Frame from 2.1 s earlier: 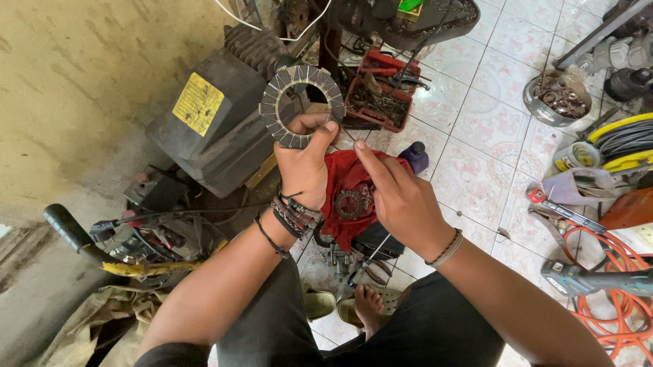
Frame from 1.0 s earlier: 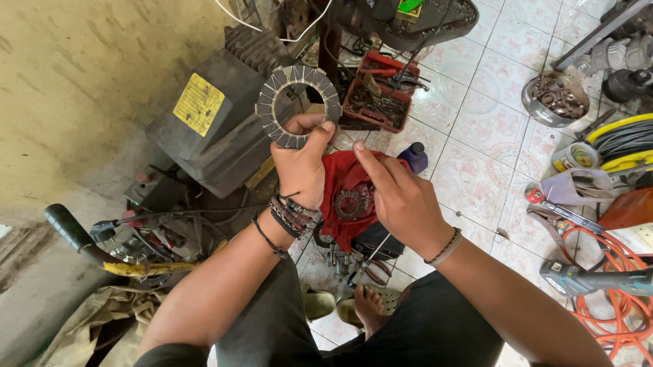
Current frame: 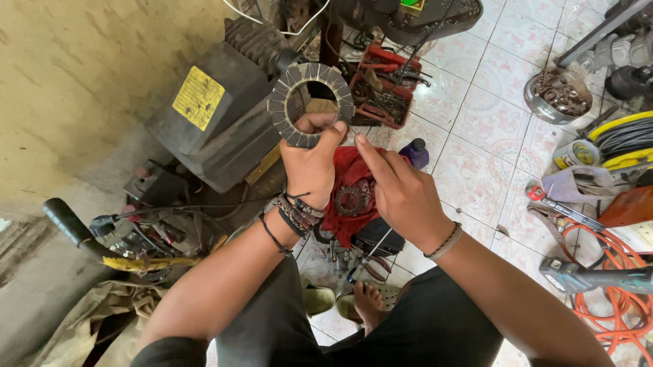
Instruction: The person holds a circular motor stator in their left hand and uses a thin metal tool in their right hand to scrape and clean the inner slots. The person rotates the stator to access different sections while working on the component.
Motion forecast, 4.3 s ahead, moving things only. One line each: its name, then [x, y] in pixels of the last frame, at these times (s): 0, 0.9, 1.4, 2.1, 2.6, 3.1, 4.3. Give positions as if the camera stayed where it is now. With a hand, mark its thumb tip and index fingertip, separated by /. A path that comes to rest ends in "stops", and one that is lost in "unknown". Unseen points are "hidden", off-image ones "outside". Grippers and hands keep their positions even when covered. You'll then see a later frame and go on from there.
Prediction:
segmented metal ring (stator): [310, 105] [303, 104] [293, 101] [305, 104] [291, 100] [292, 98] [304, 97]
thin metal scraping blade: [352, 131] [339, 121] [340, 124] [340, 118] [342, 124] [342, 122] [345, 119]
left hand: [341, 122]/[339, 118] [335, 121]/[332, 117] [326, 116]/[324, 112] [337, 123]/[334, 117] [324, 116]/[323, 113] [313, 113]/[318, 111] [319, 115]/[326, 116]
right hand: [386, 169]/[356, 138] [375, 161]/[347, 128] [375, 161]/[346, 131] [375, 159]/[348, 127] [379, 162]/[350, 132] [379, 162]/[352, 131] [380, 159]/[354, 129]

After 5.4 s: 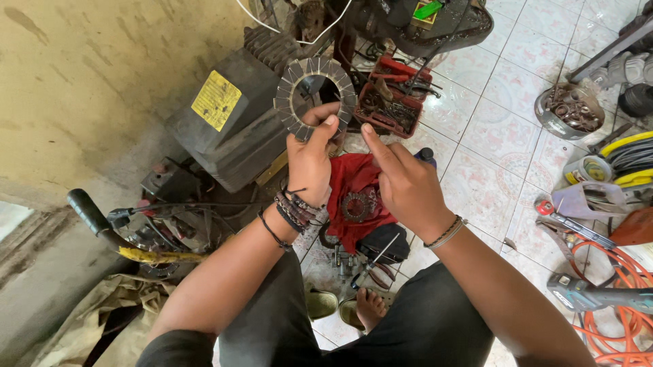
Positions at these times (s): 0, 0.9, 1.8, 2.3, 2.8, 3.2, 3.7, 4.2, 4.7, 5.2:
segmented metal ring (stator): [315, 99] [317, 102] [322, 104] [317, 104] [314, 102] [311, 101] [320, 103] [314, 103] [316, 106] [302, 98]
left hand: [331, 116]/[338, 107] [327, 119]/[334, 113] [335, 121]/[341, 114] [328, 118]/[337, 111] [327, 117]/[334, 108] [325, 118]/[332, 110] [336, 122]/[342, 116] [329, 119]/[336, 113] [321, 119]/[327, 112] [316, 119]/[323, 115]

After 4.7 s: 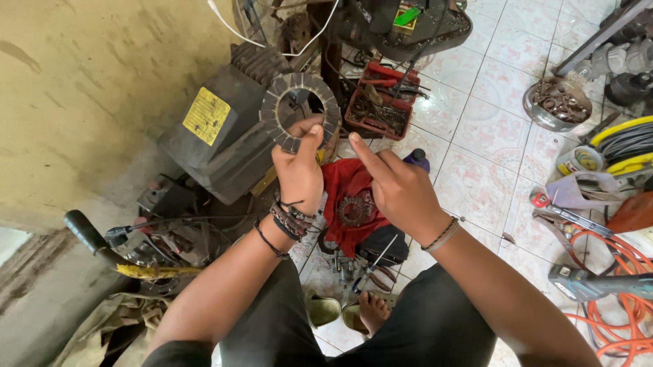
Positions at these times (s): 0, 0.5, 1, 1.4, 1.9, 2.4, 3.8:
segmented metal ring (stator): [300, 113] [286, 105] [305, 107] [318, 114] [295, 102] [297, 105] [290, 105]
thin metal scraping blade: [345, 129] [342, 133] [357, 125] [359, 127] [350, 127] [347, 127] [339, 129]
left hand: [306, 125]/[311, 118] [302, 126]/[309, 121] [314, 122]/[325, 115] [326, 127]/[335, 119] [312, 120]/[318, 111] [314, 120]/[320, 110] [305, 120]/[314, 113]
right hand: [381, 168]/[351, 140] [383, 171]/[352, 144] [398, 167]/[370, 140] [398, 166]/[369, 139] [389, 169]/[361, 136] [385, 169]/[356, 136] [377, 166]/[347, 138]

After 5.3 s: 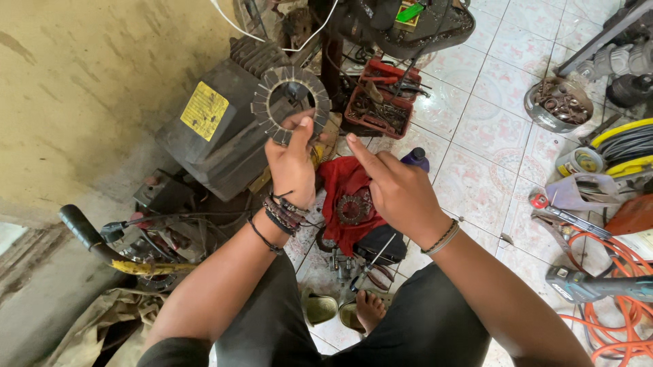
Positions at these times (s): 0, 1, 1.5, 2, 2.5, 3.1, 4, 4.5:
segmented metal ring (stator): [291, 106] [286, 106] [292, 108] [320, 118] [306, 113] [309, 163] [330, 181] [346, 170]
thin metal scraping blade: [342, 131] [340, 134] [343, 132] [342, 123] [342, 130] [331, 165] [357, 195] [380, 207]
left hand: [304, 121]/[311, 115] [298, 140]/[303, 137] [305, 123]/[311, 119] [330, 135]/[338, 133] [320, 136]/[327, 133] [322, 179]/[329, 190] [342, 200]/[354, 195] [356, 187]/[363, 183]
right hand: [382, 172]/[349, 141] [380, 174]/[349, 144] [383, 175]/[351, 143] [383, 169]/[351, 136] [383, 174]/[351, 140] [370, 215]/[347, 182] [388, 244]/[368, 213] [403, 260]/[385, 222]

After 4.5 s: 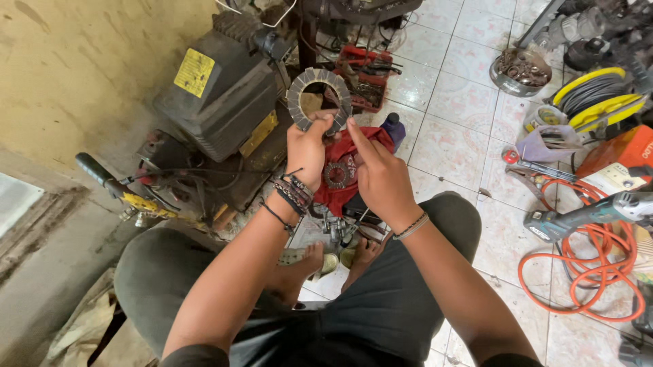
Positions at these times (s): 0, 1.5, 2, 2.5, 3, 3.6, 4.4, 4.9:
segmented metal ring (stator): [318, 101] [330, 113] [340, 98] [316, 94] [308, 87] [328, 104] [340, 115] [355, 108]
thin metal scraping blade: [344, 113] [356, 116] [365, 100] [337, 94] [340, 95] [368, 116] [376, 113] [395, 91]
left hand: [328, 115]/[334, 113] [343, 125]/[347, 139] [347, 118]/[349, 122] [325, 115]/[328, 119] [316, 102]/[320, 108] [334, 117]/[340, 116] [344, 127]/[349, 127] [360, 120]/[366, 121]
right hand: [370, 161]/[348, 123] [372, 166]/[364, 128] [378, 154]/[368, 110] [350, 144]/[339, 101] [348, 134]/[343, 91] [372, 152]/[372, 111] [388, 145]/[377, 107] [415, 121]/[395, 84]

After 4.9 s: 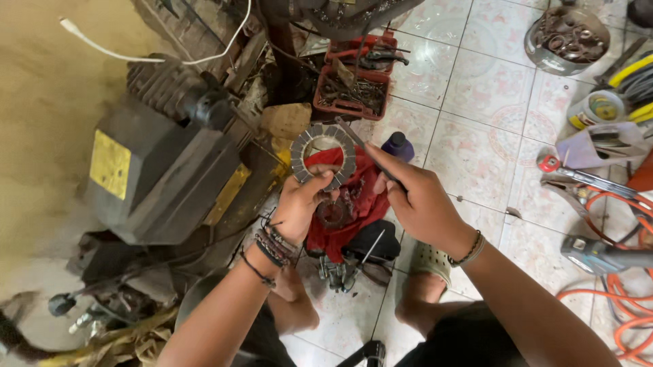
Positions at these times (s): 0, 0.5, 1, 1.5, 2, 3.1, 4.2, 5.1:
segmented metal ring (stator): [323, 157] [331, 162] [333, 129] [334, 106] [315, 121] [319, 122] [314, 121] [319, 118]
thin metal scraping blade: [368, 152] [380, 139] [377, 143] [361, 122] [352, 124] [344, 128] [340, 127] [346, 122]
left hand: [330, 171]/[337, 171] [340, 176]/[343, 172] [344, 145]/[346, 141] [346, 118]/[347, 115] [329, 132]/[329, 127] [331, 132]/[330, 126] [324, 127]/[325, 122] [332, 126]/[332, 121]
right hand: [393, 185]/[368, 146] [405, 170]/[389, 139] [388, 174]/[380, 135] [375, 156]/[365, 121] [372, 153]/[359, 128] [364, 156]/[348, 131] [360, 155]/[344, 130] [365, 151]/[350, 124]

